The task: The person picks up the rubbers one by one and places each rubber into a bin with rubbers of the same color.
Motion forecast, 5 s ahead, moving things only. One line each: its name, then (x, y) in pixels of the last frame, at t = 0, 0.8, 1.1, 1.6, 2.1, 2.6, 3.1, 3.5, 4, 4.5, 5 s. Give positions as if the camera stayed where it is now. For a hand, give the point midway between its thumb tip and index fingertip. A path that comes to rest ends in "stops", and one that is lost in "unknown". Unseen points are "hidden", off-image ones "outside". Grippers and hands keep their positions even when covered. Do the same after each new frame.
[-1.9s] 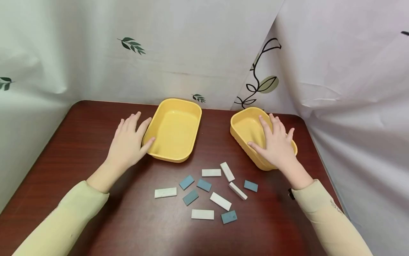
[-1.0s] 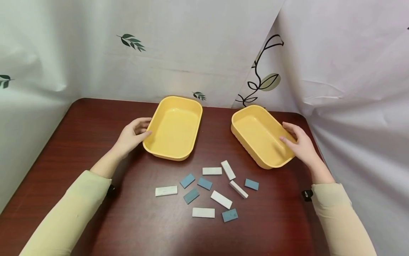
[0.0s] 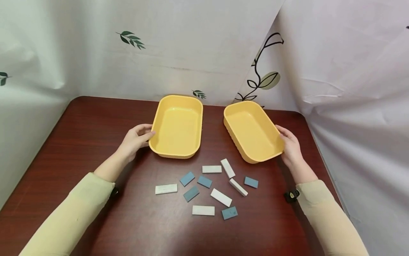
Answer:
yellow plastic bin: (253, 132) (236, 129) (232, 127) (228, 125) stops
left hand: (150, 130) (157, 128) (158, 126) (155, 125) stops
right hand: (277, 129) (257, 132) (252, 132) (249, 131) (248, 131) (248, 131) (253, 138) (255, 149) (247, 164) (237, 179) (234, 189)

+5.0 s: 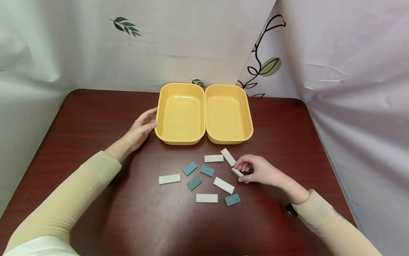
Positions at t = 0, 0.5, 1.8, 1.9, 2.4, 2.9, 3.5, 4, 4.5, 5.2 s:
white rectangular rubber: (240, 176) (240, 175) (234, 147) (232, 142) (225, 122) (212, 110) (197, 100) (189, 94) (186, 95) (184, 99)
right hand: (236, 176) (236, 175) (230, 146) (228, 141) (222, 120) (207, 107) (191, 97) (183, 91) (180, 93) (178, 98)

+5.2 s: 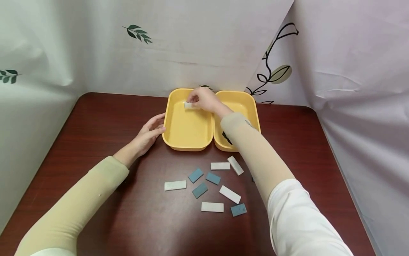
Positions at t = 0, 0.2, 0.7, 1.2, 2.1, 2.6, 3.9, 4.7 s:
right hand: (186, 103) (186, 103) (186, 106) (185, 104) (186, 102) (186, 102) (188, 93) (187, 109)

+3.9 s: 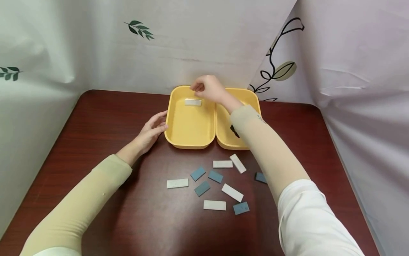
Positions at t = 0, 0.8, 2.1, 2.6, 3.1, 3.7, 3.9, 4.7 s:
right hand: (190, 90) (190, 107) (178, 169) (175, 180) (176, 182) (175, 187) (175, 188) (174, 184)

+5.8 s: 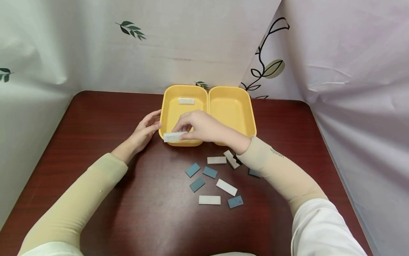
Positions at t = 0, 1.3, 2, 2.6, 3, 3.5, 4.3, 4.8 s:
white rectangular rubber: (175, 137) (188, 100) (188, 101) (187, 103) (186, 105) stops
right hand: (172, 136) (190, 98) (188, 99) (185, 100) (184, 103) stops

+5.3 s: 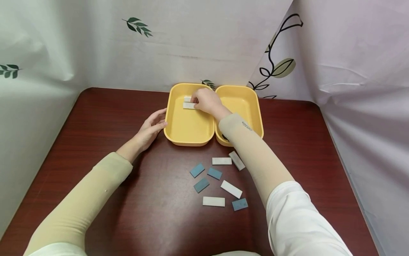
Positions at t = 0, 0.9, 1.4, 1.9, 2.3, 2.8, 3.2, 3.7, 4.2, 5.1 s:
right hand: (189, 104) (190, 105) (190, 105) (190, 105) (190, 105) (191, 104) (190, 103) (189, 95) (194, 98) (204, 151)

